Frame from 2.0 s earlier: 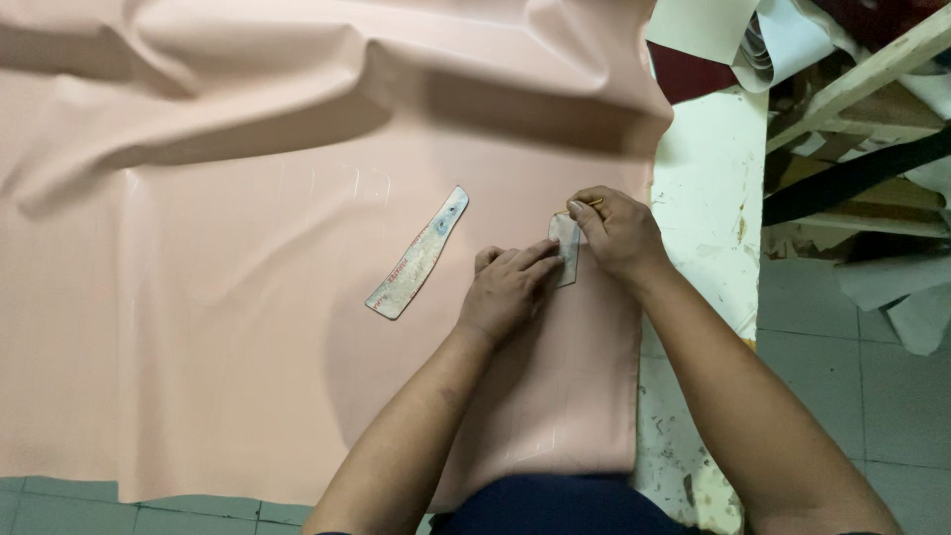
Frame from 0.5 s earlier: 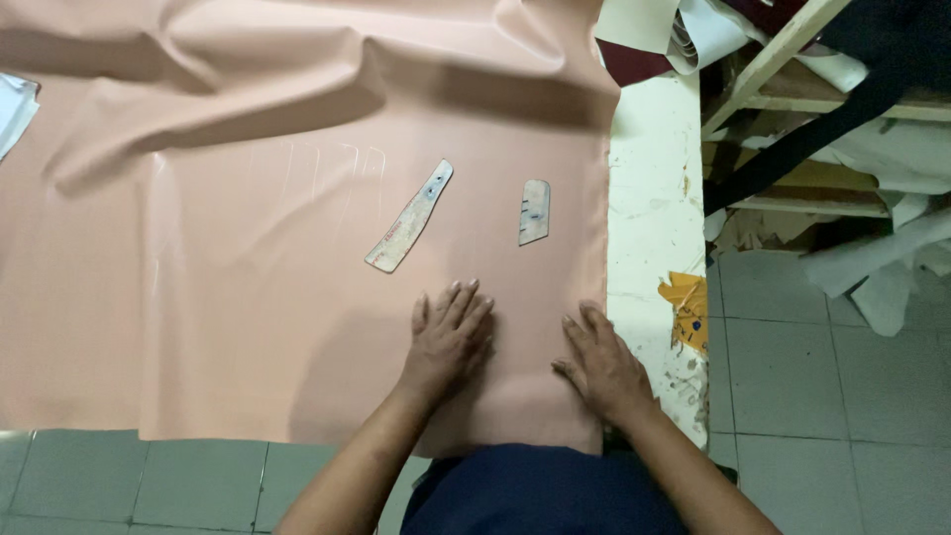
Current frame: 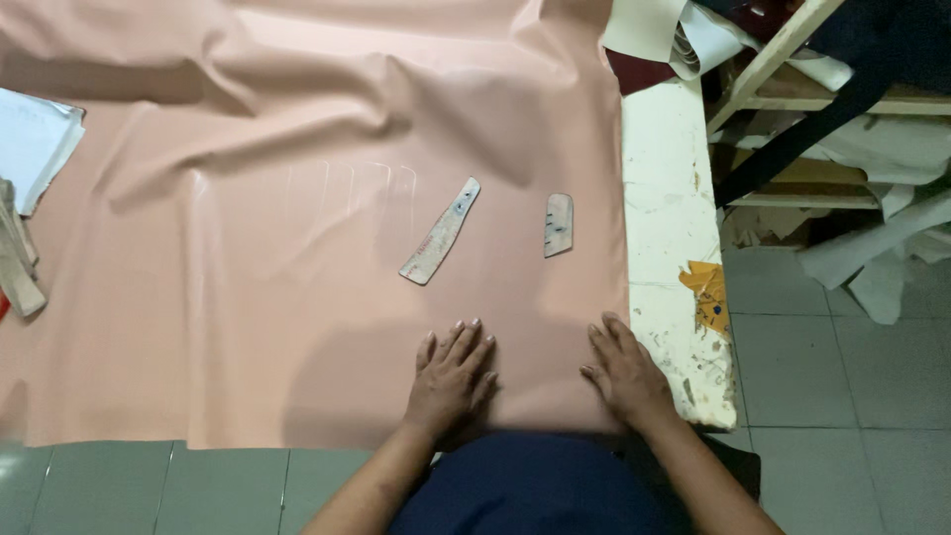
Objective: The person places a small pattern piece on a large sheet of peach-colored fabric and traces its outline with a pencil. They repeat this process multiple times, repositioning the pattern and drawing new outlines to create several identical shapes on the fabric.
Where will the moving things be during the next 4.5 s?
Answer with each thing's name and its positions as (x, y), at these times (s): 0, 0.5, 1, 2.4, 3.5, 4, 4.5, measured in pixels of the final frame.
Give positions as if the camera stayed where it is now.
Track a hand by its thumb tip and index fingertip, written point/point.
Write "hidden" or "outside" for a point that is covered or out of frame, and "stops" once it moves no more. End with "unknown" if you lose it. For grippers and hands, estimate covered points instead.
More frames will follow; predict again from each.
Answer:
small notched cardboard pattern piece: (559, 224) (559, 224) (559, 229) (525, 224) stops
thin gold marking pencil: hidden (599, 323) hidden (567, 268) (558, 277) (564, 227) (522, 241)
left hand: (491, 376)/(488, 338) (425, 268)/(414, 231) (410, 282)/(390, 250) (518, 263)/(516, 227) (520, 259)/(518, 227) (534, 290)/(537, 262) (547, 299)/(547, 293)
right hand: (585, 369)/(595, 327) (587, 337)/(598, 305) (550, 271)/(587, 243) (558, 276)/(554, 247) (542, 285)/(547, 260) (558, 232)/(559, 233) (515, 244)/(522, 249)

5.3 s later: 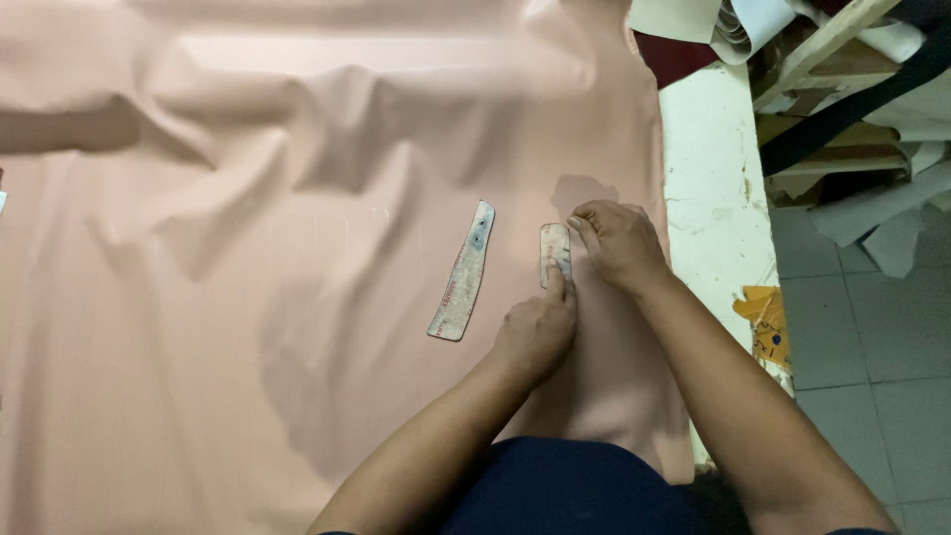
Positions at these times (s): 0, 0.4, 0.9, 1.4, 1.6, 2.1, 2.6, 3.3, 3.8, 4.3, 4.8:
small notched cardboard pattern piece: (554, 256) (555, 255) (556, 258) (555, 258) (555, 258) (557, 257) (558, 260) (559, 259) (528, 259) (518, 258) (519, 258)
long curved cardboard pattern piece: (465, 273) (465, 273) (465, 273) (465, 273) (465, 273) (465, 273) (465, 273) (465, 273) (431, 276) (418, 282) (418, 282)
thin gold marking pencil: (582, 218) (587, 243) (591, 264) (589, 284) (592, 298) (565, 291) (575, 267) (586, 257) (575, 266) (558, 286) (561, 284)
left hand: (562, 309)/(563, 277) (548, 312)/(561, 276) (543, 288)/(554, 280) (537, 275)/(547, 268) (536, 279)/(551, 273) (542, 274)/(546, 267) (538, 281)/(549, 269) (534, 281)/(539, 270) (496, 269)/(493, 255) (504, 286)/(500, 259) (505, 284)/(500, 259)
right hand: (570, 216)/(572, 217) (577, 246)/(580, 241) (582, 267)/(581, 262) (582, 288)/(580, 282) (586, 296)/(585, 292) (560, 292)/(557, 284) (572, 269)/(572, 264) (577, 260)/(579, 250) (561, 274)/(555, 256) (554, 301)/(533, 266) (555, 304)/(542, 269)

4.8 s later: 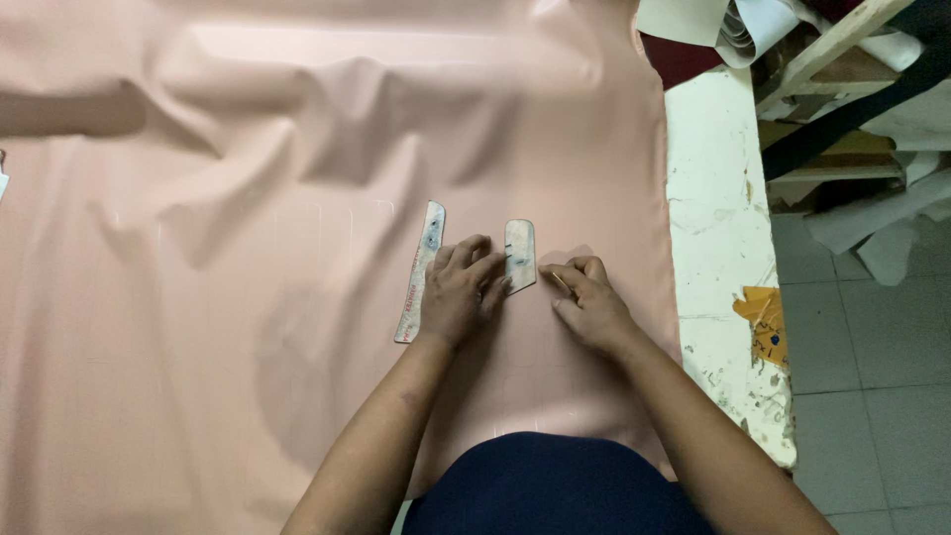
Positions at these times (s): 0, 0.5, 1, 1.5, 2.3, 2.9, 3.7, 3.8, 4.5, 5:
thin gold marking pencil: (562, 282) (556, 288) (567, 259) (520, 267) (524, 235) (524, 218) (562, 274) (561, 278) (554, 258) (568, 247)
left hand: (506, 281)/(501, 256) (505, 283)/(502, 257) (531, 297)/(521, 273) (547, 331)/(545, 329) (545, 309)/(530, 275) (524, 294)/(529, 296) (509, 281)/(521, 268) (511, 282)/(514, 264) stops
right hand: (555, 303)/(543, 267) (552, 309)/(540, 275) (553, 263)/(550, 257) (510, 274)/(514, 274) (517, 240)/(522, 238) (515, 220)/(520, 218) (554, 276)/(557, 275) (556, 280)/(556, 279) (549, 259)/(550, 254) (565, 245)/(554, 254)

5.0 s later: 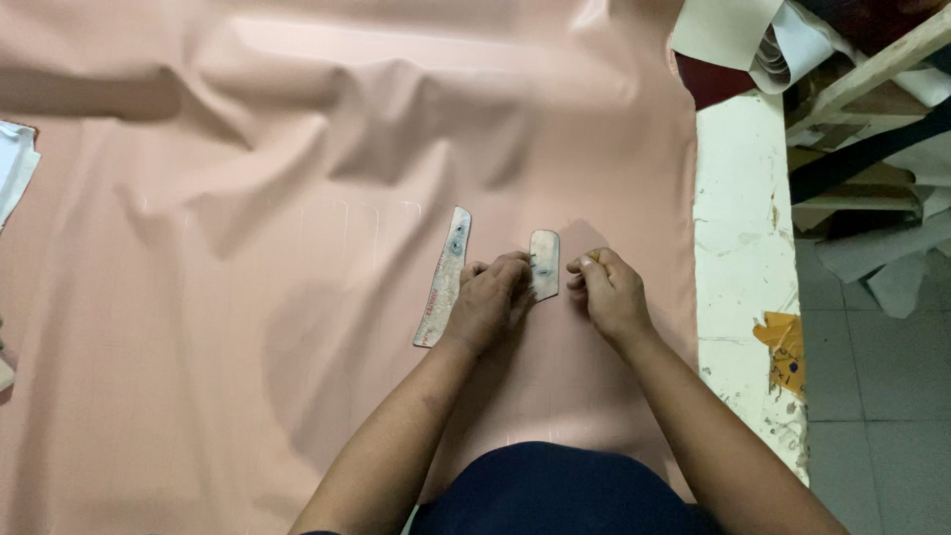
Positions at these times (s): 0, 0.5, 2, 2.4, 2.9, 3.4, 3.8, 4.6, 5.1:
small notched cardboard pattern piece: (544, 265) (512, 264) (506, 246) stops
long curved cardboard pattern piece: (446, 279) (426, 279) (420, 270) stops
thin gold marking pencil: (585, 260) (566, 276) (685, 359) (691, 418) (664, 420) (637, 423) (615, 425) hidden hidden
large peach fabric sheet: (377, 256) (377, 256) (374, 255) (370, 255) (368, 248) (365, 228) (370, 241) stops
left hand: (533, 293)/(526, 274) (487, 277)/(486, 262) (468, 377)/(458, 342) (458, 357)/(449, 317) (448, 333)/(441, 293) (458, 338)/(443, 298) (463, 339)/(446, 298) (469, 357)/(451, 314) (456, 362)/(440, 320)
right hand: (582, 258)/(571, 266) (554, 284)/(540, 276) (666, 358)/(681, 331) (672, 404)/(688, 379) (638, 462)/(635, 436) (580, 481)/(574, 444) (604, 429)/(614, 390) (558, 425)/(553, 398) (625, 352)/(631, 318)

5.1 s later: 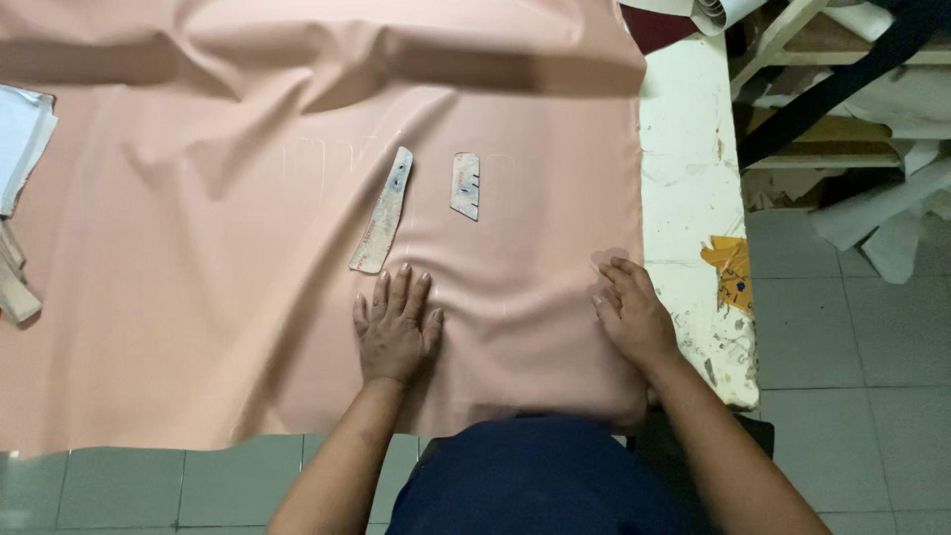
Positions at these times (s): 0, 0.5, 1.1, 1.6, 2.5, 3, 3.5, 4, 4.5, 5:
thin gold marking pencil: hidden (602, 278) (643, 276) (644, 325) (649, 314) (667, 312) (666, 315) (657, 347) (680, 348) (656, 271)
left hand: (438, 313)/(423, 276) (434, 300)/(417, 260) (433, 266)/(411, 227) (435, 265)/(414, 225) (435, 270)/(415, 232) (437, 270)/(416, 231) (439, 267)/(417, 229) (439, 292)/(420, 249) (442, 324)/(423, 281) (441, 339)/(423, 296)
right hand: (598, 299)/(604, 267) (595, 277)/(580, 255) (652, 238)/(624, 249) (611, 318)/(612, 310) (629, 321)/(632, 318) (639, 322)/(638, 329) (636, 325)/(637, 327) (635, 357)/(643, 361) (667, 360)/(666, 358) (634, 269)/(635, 265)

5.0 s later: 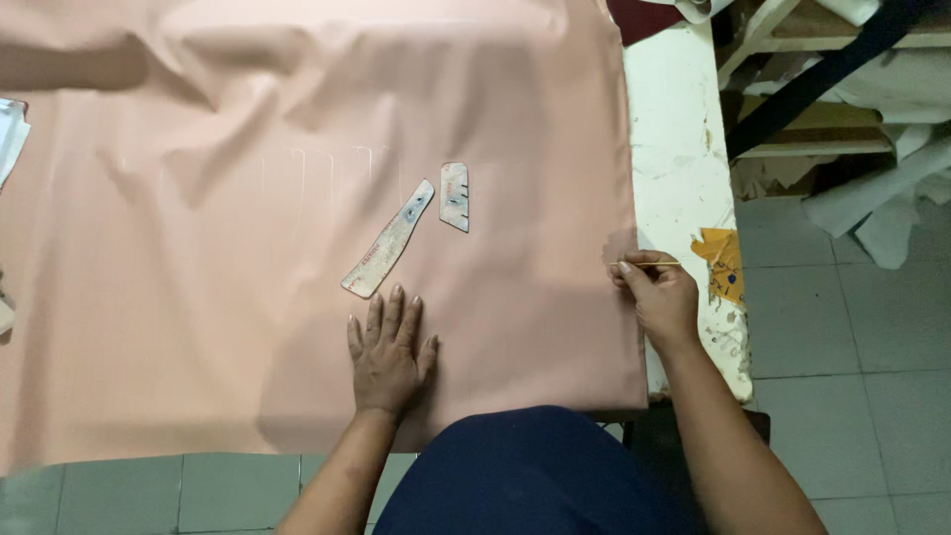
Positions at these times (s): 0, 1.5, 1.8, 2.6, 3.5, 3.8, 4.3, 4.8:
thin gold marking pencil: (648, 265) (603, 265) (612, 259) (659, 238) (642, 254) (614, 254) (602, 261) (570, 268)
left hand: (433, 339)/(415, 296) (431, 363)/(414, 321) stops
right hand: (626, 263)/(627, 259) (580, 262)/(585, 260) (595, 259)/(593, 262) (646, 231)/(633, 241) (616, 251)/(623, 249) (590, 255)/(592, 251) (575, 257)/(579, 256) (545, 269)/(550, 268)

